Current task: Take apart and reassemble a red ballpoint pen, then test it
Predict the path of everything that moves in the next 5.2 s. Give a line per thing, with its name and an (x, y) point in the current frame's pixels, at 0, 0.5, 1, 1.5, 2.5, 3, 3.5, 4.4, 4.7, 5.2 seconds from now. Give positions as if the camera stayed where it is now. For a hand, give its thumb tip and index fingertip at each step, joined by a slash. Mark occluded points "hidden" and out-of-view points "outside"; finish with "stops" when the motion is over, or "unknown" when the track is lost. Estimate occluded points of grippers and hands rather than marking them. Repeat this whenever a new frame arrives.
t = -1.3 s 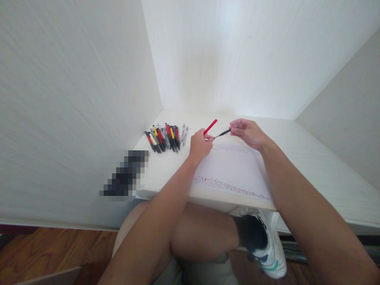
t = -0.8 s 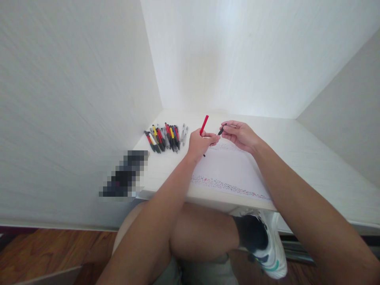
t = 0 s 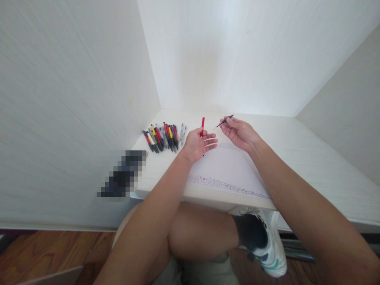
red pen barrel: (202, 127) (215, 131) (218, 132) (220, 131) (223, 129) (223, 128) stops
black pen grip with tip: (227, 119) (243, 111) (245, 110) (233, 115) (234, 114) (235, 114) (235, 114) (235, 112) (240, 107) (236, 111)
thin ink refill: (220, 124) (232, 117) (235, 118) (226, 124) hidden hidden hidden hidden hidden hidden
left hand: (204, 128)/(205, 135) (215, 137)/(220, 140) (217, 139)/(221, 142) (219, 138)/(223, 141) (221, 135)/(225, 138) (219, 134)/(224, 137) (220, 132)/(224, 133) stops
right hand: (225, 118)/(226, 120) (237, 112)/(240, 111) (239, 112)/(241, 110) (228, 119)/(229, 116) (229, 118)/(230, 118) (230, 118)/(232, 118) (230, 118)/(233, 119) (232, 113)/(234, 109) (237, 106)/(235, 110) (233, 110)/(236, 105)

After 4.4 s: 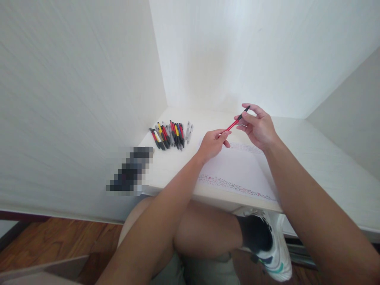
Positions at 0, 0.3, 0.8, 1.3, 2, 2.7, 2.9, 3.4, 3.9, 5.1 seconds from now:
black pen grip with tip: (244, 112) (249, 107) (245, 111) (246, 111) (245, 113) (243, 115) (241, 115) stops
left hand: (229, 131)/(233, 133) (230, 131)/(233, 133) (230, 131)/(233, 133) (230, 131)/(233, 133) (227, 131)/(232, 140) (226, 130)/(230, 141) (225, 132)/(229, 139) (223, 131)/(228, 136) (224, 129)/(226, 129) (221, 126)/(218, 130)
right hand: (241, 113)/(242, 109) (247, 106)/(243, 109) (243, 109)/(245, 105) (248, 106)/(245, 108) (247, 109)/(247, 111) (245, 112)/(244, 113) (243, 112)/(244, 115) (241, 112)/(246, 117) (238, 114)/(244, 119) (242, 109)/(247, 117)

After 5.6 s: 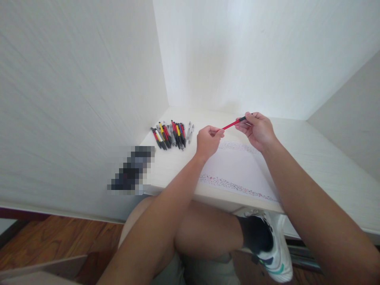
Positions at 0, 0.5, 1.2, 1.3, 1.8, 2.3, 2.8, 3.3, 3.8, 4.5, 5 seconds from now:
red pen barrel: (230, 125) (230, 125) (228, 125) (228, 125) (228, 125) (230, 124) (230, 122) (232, 123) (233, 126) (228, 133) (226, 132)
black pen clicker cap with clip: hidden hidden hidden (210, 152) (210, 152) (210, 152) (210, 152) (209, 152) (209, 152) (215, 151) (217, 143)
left hand: (223, 129)/(221, 133) (223, 129)/(223, 134) (223, 130)/(220, 131) (220, 124)/(220, 132) (219, 124)/(222, 137) (224, 129)/(223, 133) (221, 125)/(221, 130) (223, 129)/(223, 133) (199, 153)/(210, 152) (211, 148)/(212, 151) (213, 144)/(216, 146)
right hand: (244, 110)/(250, 118) (244, 111)/(249, 116) (244, 110)/(249, 117) (246, 109)/(250, 116) (248, 108)/(251, 114) (248, 108)/(253, 116) (248, 108)/(251, 114) (246, 110)/(250, 115) (251, 109)/(253, 115) (241, 116)/(243, 121) (237, 115)/(240, 121)

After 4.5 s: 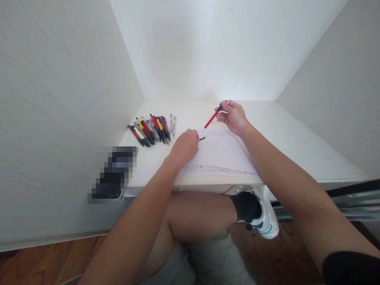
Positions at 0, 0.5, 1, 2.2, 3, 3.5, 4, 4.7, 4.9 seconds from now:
red pen barrel: (211, 120) (208, 119) (210, 119) (206, 123) (211, 121) (223, 117) (230, 124) stops
black pen grip with tip: (220, 108) (218, 108) (218, 108) (213, 110) (209, 116) (208, 118) (215, 131) stops
black pen clicker cap with clip: (201, 139) (202, 131) (204, 129) (203, 134) (215, 125) (234, 114) (241, 119) stops
left hand: (196, 137)/(198, 141) (197, 133)/(201, 134) (199, 133)/(202, 135) (202, 138)/(202, 134) (207, 131)/(207, 134) (214, 148)/(204, 136) stops
right hand: (221, 101)/(223, 106) (217, 100)/(220, 107) (218, 99)/(220, 106) (211, 109)/(213, 112) (205, 119)/(203, 117) (206, 115)/(205, 119) (214, 131)/(215, 135) stops

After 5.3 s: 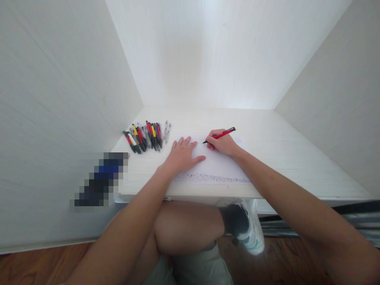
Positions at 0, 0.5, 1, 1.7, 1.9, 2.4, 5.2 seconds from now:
red pen barrel: (223, 134) (223, 134) (224, 134) (233, 129) (227, 127) (259, 154) hidden
black pen grip with tip: (208, 141) (208, 140) (209, 141) (214, 136) (209, 138) (234, 165) hidden
black pen clicker cap with clip: (232, 129) (232, 129) (232, 129) (243, 125) (238, 121) (275, 146) hidden
right hand: (208, 140)/(208, 145) (208, 140)/(209, 144) (209, 139)/(210, 144) (212, 135)/(215, 136) (207, 139)/(213, 141) (231, 158)/(232, 167) (271, 142)/(272, 158)

